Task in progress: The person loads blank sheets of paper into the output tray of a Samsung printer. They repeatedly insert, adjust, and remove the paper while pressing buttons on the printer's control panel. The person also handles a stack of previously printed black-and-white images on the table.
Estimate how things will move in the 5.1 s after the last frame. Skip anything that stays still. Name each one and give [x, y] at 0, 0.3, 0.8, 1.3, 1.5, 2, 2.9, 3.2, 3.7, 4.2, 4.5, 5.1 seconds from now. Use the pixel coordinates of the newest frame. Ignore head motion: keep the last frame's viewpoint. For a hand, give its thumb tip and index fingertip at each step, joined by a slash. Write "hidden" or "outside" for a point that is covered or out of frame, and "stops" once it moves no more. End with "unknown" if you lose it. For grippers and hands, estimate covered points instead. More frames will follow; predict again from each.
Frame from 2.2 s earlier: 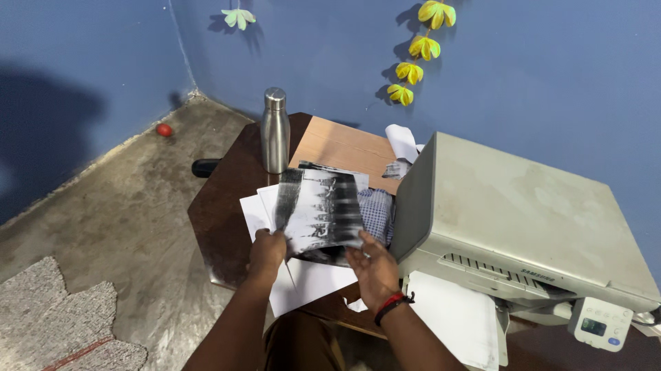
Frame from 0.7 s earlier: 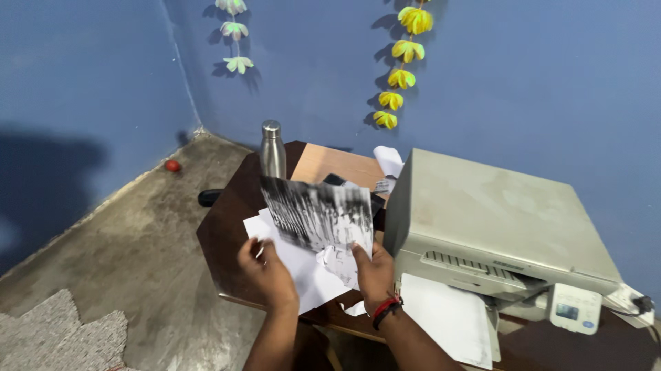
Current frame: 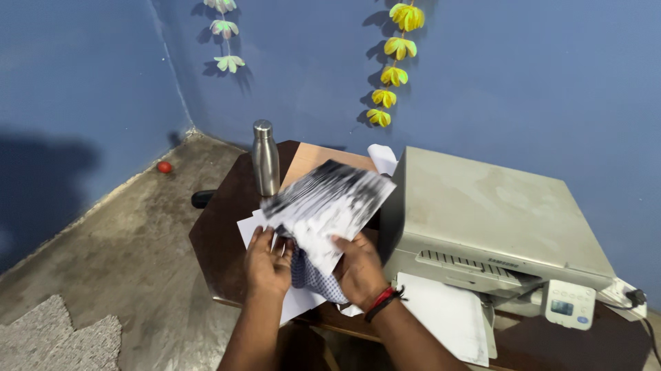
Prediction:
streaky black-and-white print: [328, 208] [377, 135] [338, 202] [328, 168] stops
black-and-white print with dark bands: [321, 189] [321, 189] [321, 189] [315, 190] [315, 194] [319, 170] [377, 234] stops
blue checked cloth: [315, 276] [335, 271] [330, 289] [337, 290] [338, 290] [336, 286] [330, 287] [337, 287] [512, 340] stops
blank white paper sheets: [279, 268] [279, 268] [279, 268] [279, 268] [279, 268] [279, 268] [283, 224] [283, 213] [308, 262] outside outside outside
left hand: [267, 231]/[267, 227] [324, 269]/[297, 244] [310, 241]/[288, 235] [320, 247]/[297, 244] [321, 249]/[306, 243] [279, 228]/[282, 230] [301, 260]/[291, 257] [277, 248]/[267, 238] [251, 223]/[240, 209] [330, 255]/[314, 220] [395, 255]/[381, 213] [487, 152]/[471, 131]
right hand: [334, 236]/[331, 222] [366, 156]/[366, 142] [361, 245]/[353, 243] [356, 230]/[358, 230] [346, 238]/[347, 239] [348, 195]/[353, 194] [339, 291]/[346, 262] [351, 288]/[359, 259] [327, 234]/[343, 206] [392, 229]/[396, 205] [477, 224]/[467, 199] [582, 185]/[579, 178]

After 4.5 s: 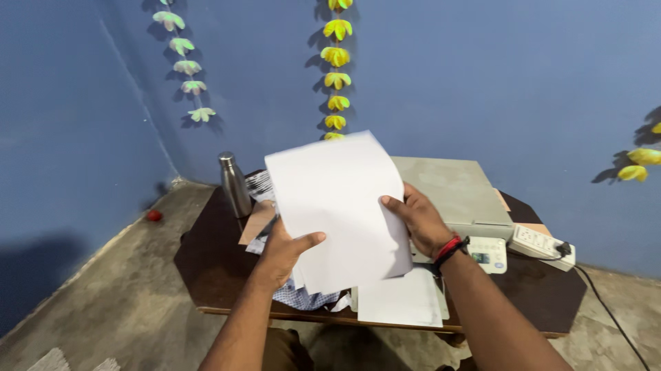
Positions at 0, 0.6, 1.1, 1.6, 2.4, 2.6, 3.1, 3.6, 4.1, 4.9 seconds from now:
blank white paper sheets: [339, 211] [428, 156] [422, 129] [427, 164] [418, 177] [418, 170] [413, 176] [419, 163] [420, 162] [426, 150]
left hand: [324, 234]/[314, 207] [385, 147]/[373, 135] [385, 137]/[362, 138] [377, 145]/[361, 137] [362, 172]/[356, 162] [357, 166]/[351, 156] [358, 162]/[353, 145] [353, 158]/[353, 149] [362, 162]/[361, 164] [357, 161]/[321, 155]
right hand: [380, 199]/[378, 185] [458, 159]/[459, 154] [463, 138]/[469, 133] [440, 141]/[440, 126] [469, 181]/[467, 174] [473, 172]/[469, 170] [475, 171]/[475, 161] [477, 165]/[476, 167] [480, 167]/[476, 164] [474, 190]/[469, 188]

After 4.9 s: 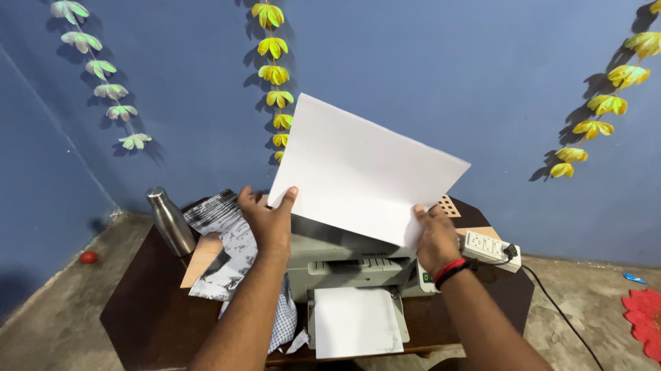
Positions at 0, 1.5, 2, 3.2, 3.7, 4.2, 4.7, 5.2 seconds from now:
blank white paper sheets: [364, 172] [364, 260] [383, 311] [367, 348] [393, 336] [386, 335] [405, 343] [376, 341]
blank white paper sheet: hidden [299, 223] [322, 281] [325, 315] [335, 324] [333, 314] stops
left hand: [294, 188]/[256, 184] [312, 242]/[311, 237] [328, 295]/[335, 296] outside/[331, 361] [331, 349]/[325, 342] [334, 361]/[341, 362] [340, 340]/[350, 347] [326, 356]/[322, 352]
right hand: [418, 207]/[414, 204] [410, 249]/[405, 240] [415, 304]/[417, 291] [413, 364]/[407, 358] [433, 365]/[430, 361] [418, 360]/[414, 354] outside outside

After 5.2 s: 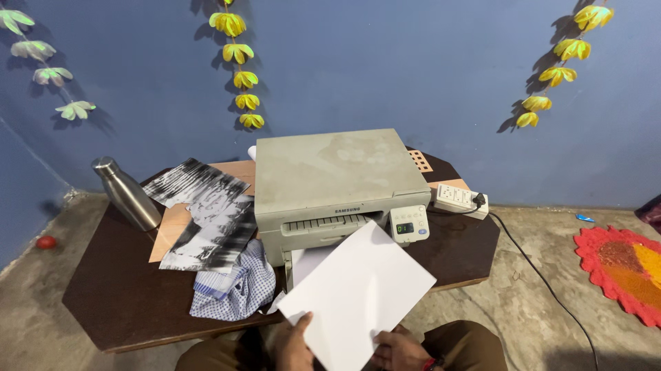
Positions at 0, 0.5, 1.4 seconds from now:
blank white paper sheets: [357, 295] [341, 282] [392, 270]
left hand: [309, 312]/[305, 309] [276, 286]/[276, 277] [373, 201]/[368, 169]
right hand: [374, 332]/[375, 327] [387, 290]/[380, 282] [420, 292]/[420, 287]

